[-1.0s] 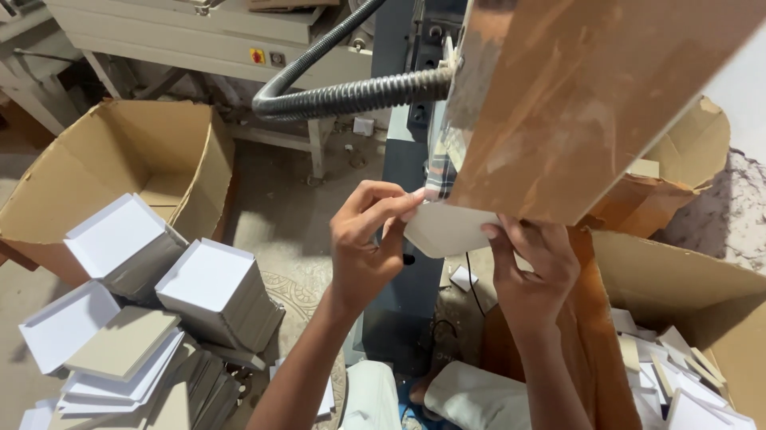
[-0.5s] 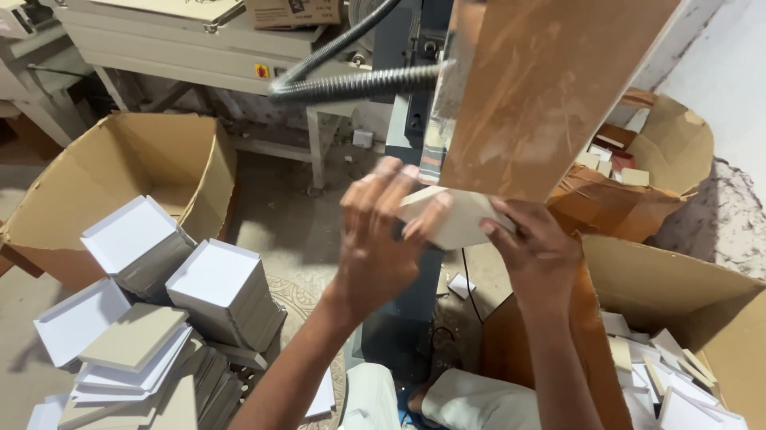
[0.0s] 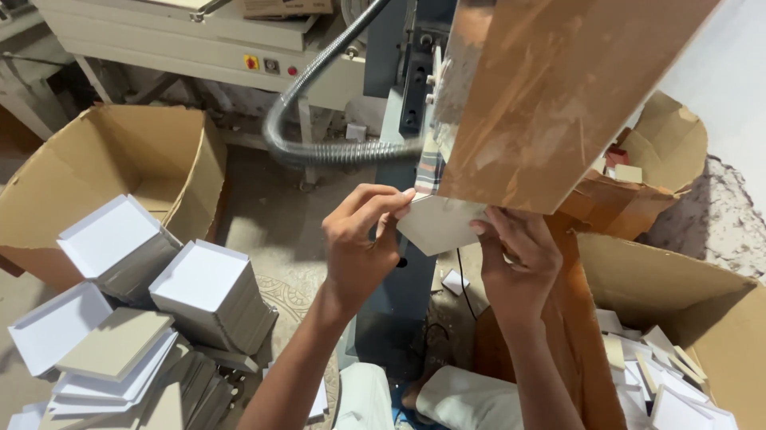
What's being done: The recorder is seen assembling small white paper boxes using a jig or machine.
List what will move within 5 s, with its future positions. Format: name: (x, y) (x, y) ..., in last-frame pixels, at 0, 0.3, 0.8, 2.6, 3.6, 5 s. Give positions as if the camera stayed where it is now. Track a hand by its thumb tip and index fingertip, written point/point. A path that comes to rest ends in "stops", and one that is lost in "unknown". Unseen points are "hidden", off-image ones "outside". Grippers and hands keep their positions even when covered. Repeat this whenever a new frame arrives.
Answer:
shallow white and grey paper box: (440, 223) (455, 213) (444, 217) (465, 358) outside outside
shallow white and grey paper box: (317, 398) (317, 398) (317, 398) (317, 398) (288, 392) (448, 228)
left hand: (397, 205)/(410, 189) (426, 216)/(435, 202) (403, 204)/(420, 184) outside/(389, 280) (281, 428)/(288, 418) (420, 234)/(435, 221)
right hand: (479, 225)/(486, 205) (480, 230)/(491, 206) (482, 222)/(490, 203) outside/(557, 305) outside (473, 241)/(487, 213)

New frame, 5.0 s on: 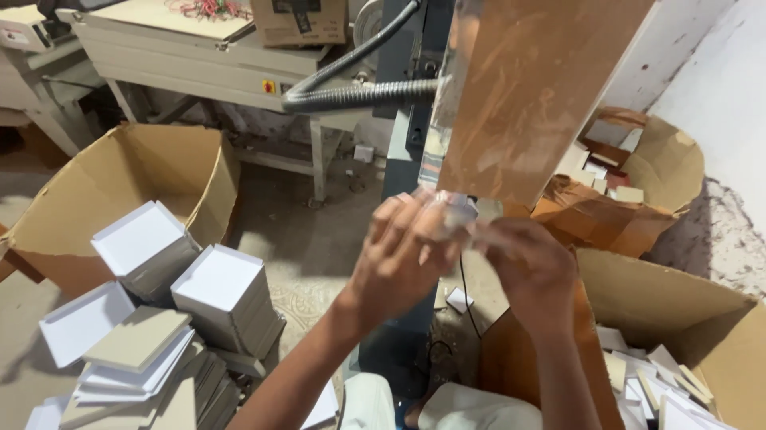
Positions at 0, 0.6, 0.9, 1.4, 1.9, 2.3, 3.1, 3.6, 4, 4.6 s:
shallow white and grey paper box: (461, 225) (455, 224) (480, 233) (450, 217) (454, 212) (454, 219) (464, 344) (504, 367) hidden hidden
shallow white and grey paper box: (321, 406) (321, 406) (321, 406) (321, 406) (321, 406) (321, 406) (321, 406) (321, 406) (306, 391) (430, 339)
left hand: (435, 228)/(450, 215) (413, 213)/(425, 194) (439, 231)/(464, 220) (410, 206)/(423, 191) (418, 209)/(432, 190) (415, 212)/(423, 193) (416, 408)/(393, 261) (412, 426)/(389, 311) (316, 422)/(315, 419) (407, 325)/(404, 313)
right hand: (484, 240)/(497, 214) (491, 230)/(496, 208) (493, 241)/(502, 211) (483, 223)/(491, 202) (487, 220)/(504, 193) (484, 223)/(495, 200) (498, 419)/(537, 292) outside/(589, 334) unknown

